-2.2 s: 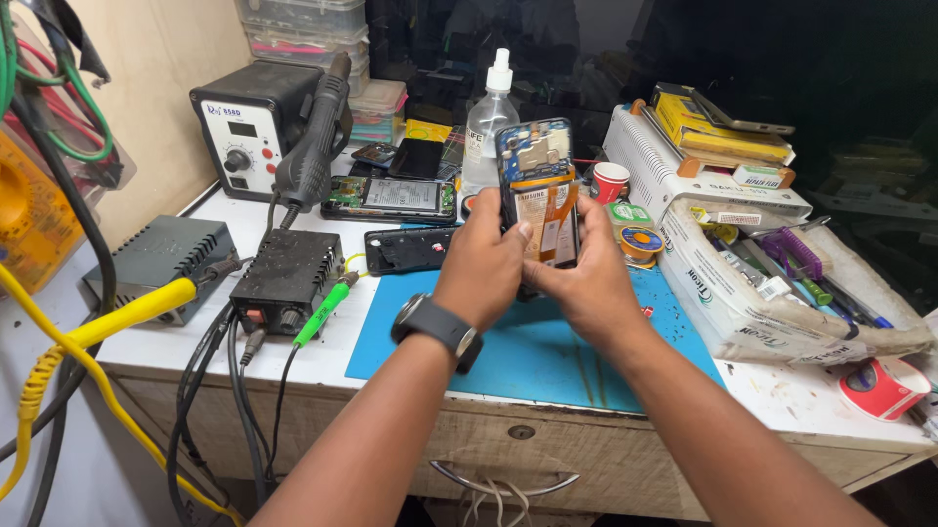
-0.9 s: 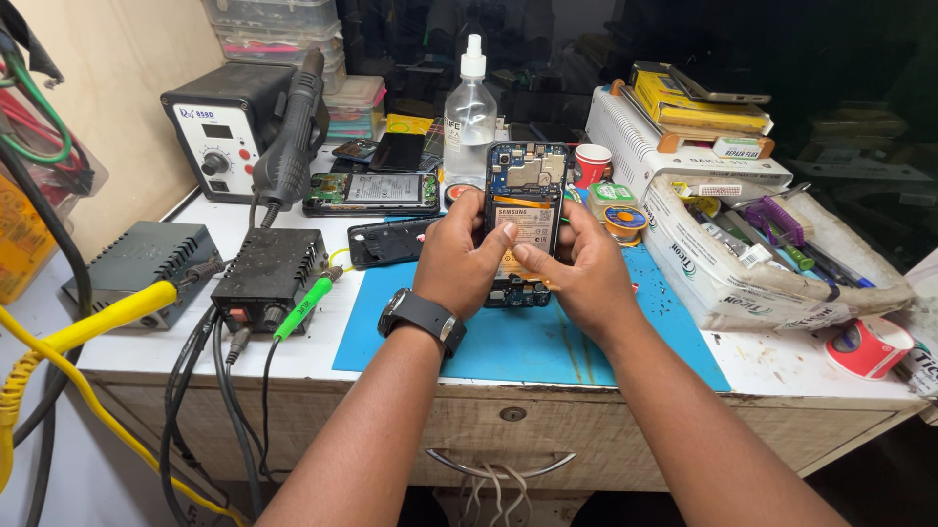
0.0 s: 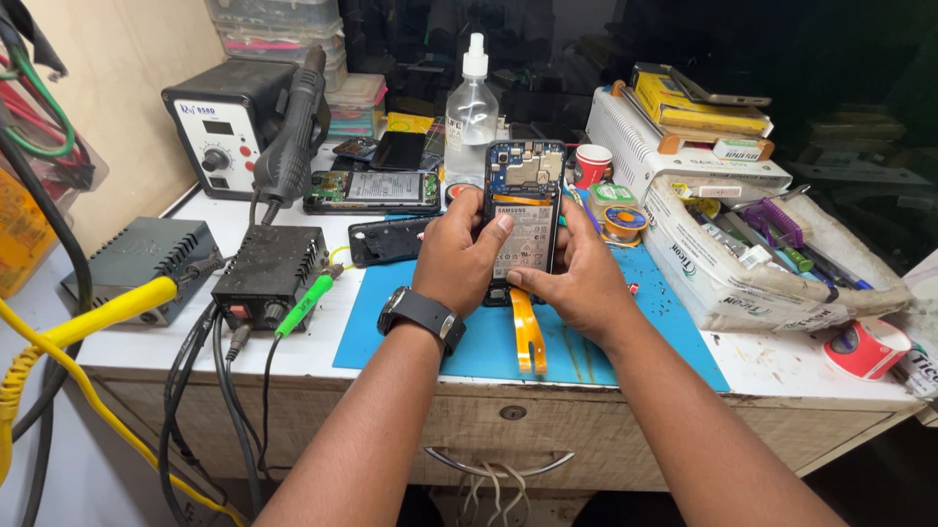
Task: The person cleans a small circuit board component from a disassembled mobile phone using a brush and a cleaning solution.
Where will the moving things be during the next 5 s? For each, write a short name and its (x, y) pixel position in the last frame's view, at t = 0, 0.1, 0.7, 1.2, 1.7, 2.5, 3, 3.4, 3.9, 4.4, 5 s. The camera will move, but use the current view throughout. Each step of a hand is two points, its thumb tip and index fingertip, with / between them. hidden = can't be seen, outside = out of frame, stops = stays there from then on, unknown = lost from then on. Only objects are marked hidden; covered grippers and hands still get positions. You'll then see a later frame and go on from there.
left hand: (508, 217)/(504, 211) (507, 215)/(501, 211) (506, 213)/(502, 206) (508, 213)/(504, 206) (504, 219)/(504, 208) (484, 192)/(493, 175) stops

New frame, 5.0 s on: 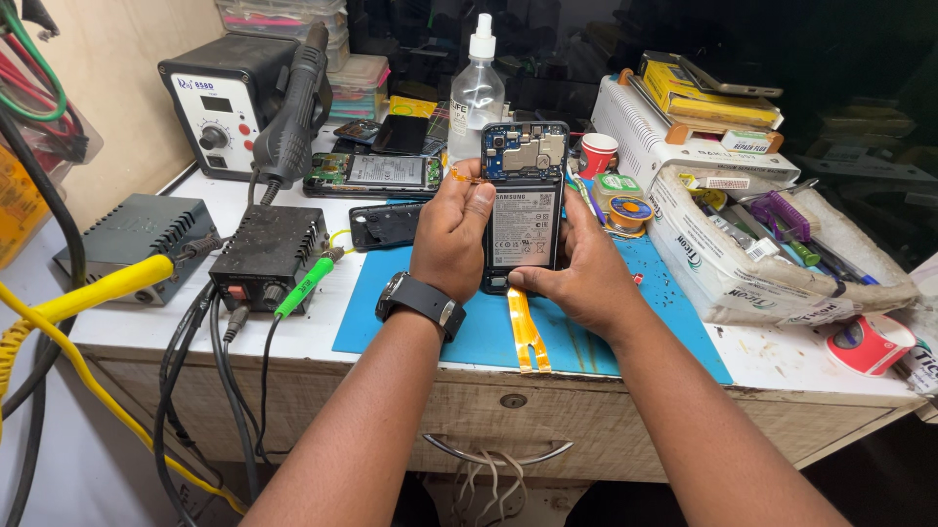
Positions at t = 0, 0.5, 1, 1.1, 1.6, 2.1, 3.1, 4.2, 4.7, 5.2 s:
opened Samsung phone with orange flex cables: (523, 208) (523, 209) (523, 209) (523, 208) (531, 211) (544, 211) (541, 212) (697, 288) (702, 293) (697, 309)
left hand: (487, 182)/(502, 165) (488, 183)/(503, 167) (489, 183)/(504, 170) (490, 182)/(504, 169) (518, 208)/(506, 174) (534, 222)/(529, 200) (529, 221)/(524, 206) (682, 288)/(668, 252) (684, 301)/(672, 251) (672, 319)/(665, 269)
right hand: (512, 277)/(540, 181) (513, 278)/(537, 183) (512, 277)/(538, 183) (513, 278)/(538, 185) (542, 222)/(534, 195) (585, 199)/(557, 203) (574, 198)/(549, 202) (803, 246)/(730, 211) (795, 279)/(730, 219) (768, 337)/(722, 245)

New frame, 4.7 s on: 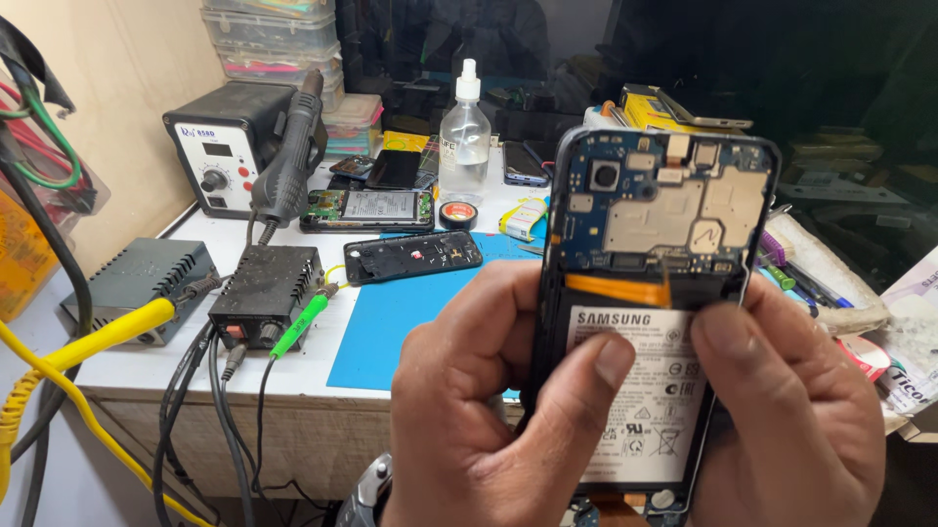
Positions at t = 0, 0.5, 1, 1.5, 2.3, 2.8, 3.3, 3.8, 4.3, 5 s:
opened Samsung phone with orange flex cables: (645, 331) (645, 344) (642, 342) (629, 346) (645, 348) (645, 348) (642, 345) (626, 339) (508, 240) (507, 260)
left hand: (620, 341)/(611, 297) (611, 356)/(606, 312) (611, 354)/(601, 314) (609, 351)/(597, 312) (614, 362)/(611, 318) (614, 364)/(610, 319) (615, 360)/(610, 318) (600, 342)/(589, 305) (478, 194)/(506, 204) (503, 226)/(510, 226)
right hand: (726, 316)/(676, 260) (713, 366)/(673, 281) (713, 365)/(670, 278) (703, 361)/(656, 287) (718, 369)/(673, 295) (718, 366)/(673, 293) (717, 366)/(672, 294) (706, 349)/(648, 276) (536, 229)/(513, 214) (544, 236)/(519, 229)

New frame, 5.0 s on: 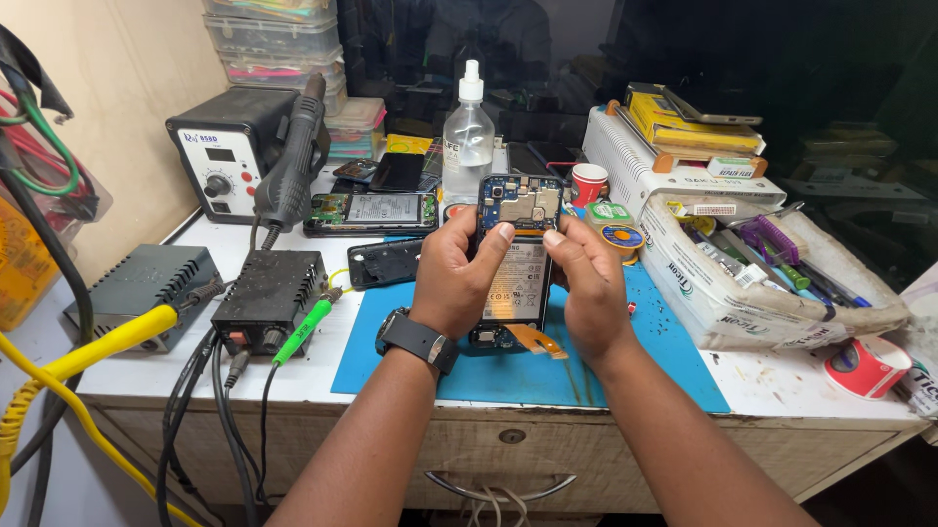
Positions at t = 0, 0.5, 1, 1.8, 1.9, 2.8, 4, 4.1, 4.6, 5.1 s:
opened Samsung phone with orange flex cables: (514, 263) (515, 267) (515, 268) (515, 267) (516, 268) (515, 267) (520, 267) (519, 267) (484, 236) (505, 246)
left hand: (510, 228)/(518, 228) (512, 235)/(520, 228) (517, 241)/(522, 227) (517, 242)/(521, 228) (517, 241)/(521, 229) (519, 255)/(521, 225) (519, 258)/(523, 225) (520, 258)/(524, 227) (481, 215)/(475, 194) (487, 215)/(501, 207)
right hand: (553, 238)/(526, 230) (549, 238)/(526, 230) (548, 239)/(528, 232) (552, 238)/(531, 234) (553, 238)/(532, 234) (549, 253)/(528, 231) (553, 240)/(539, 246) (552, 238)/(542, 247) (505, 301)/(508, 202) (501, 283)/(513, 222)

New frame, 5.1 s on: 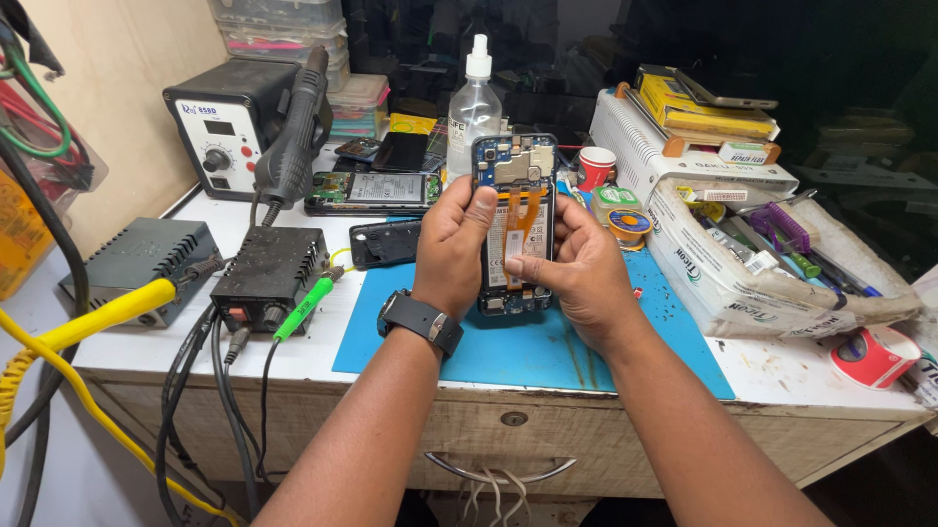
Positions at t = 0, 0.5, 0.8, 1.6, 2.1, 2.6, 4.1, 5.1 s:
opened Samsung phone with orange flex cables: (514, 225) (522, 232) (530, 237) (532, 239) (532, 240) (533, 240) (525, 240) (520, 241)
left hand: (496, 193)/(511, 184) (524, 221)/(521, 195) (533, 232)/(531, 200) (534, 239)/(535, 208) (534, 240)/(536, 208) (526, 246)/(534, 201) (503, 223)/(527, 203) (515, 228)/(519, 207)
right hand: (509, 263)/(522, 201) (521, 249)/(529, 202) (559, 212)/(548, 197) (550, 219)/(548, 204) (552, 220)/(547, 204) (554, 222)/(548, 206) (567, 234)/(563, 179) (546, 219)/(553, 192)

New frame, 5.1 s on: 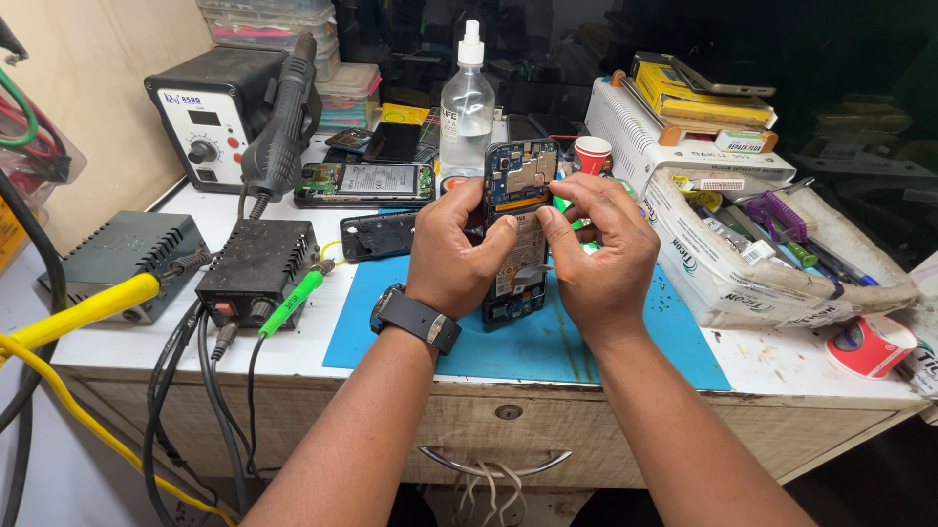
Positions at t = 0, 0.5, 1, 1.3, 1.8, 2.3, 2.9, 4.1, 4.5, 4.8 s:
left hand: (512, 221)/(516, 200) (512, 220)/(516, 197) (516, 221)/(518, 201) (508, 219)/(515, 200) (509, 211)/(520, 196) (496, 207)/(519, 192) (517, 225)/(525, 197) (525, 228)/(531, 199) stops
right hand: (544, 212)/(551, 184) (544, 214)/(551, 190) (546, 215)/(558, 211) (543, 219)/(576, 198) (537, 221)/(567, 185) (556, 208)/(571, 185) (552, 213)/(560, 190) (559, 211)/(572, 189) (558, 211)/(580, 174) (577, 197)/(577, 180)

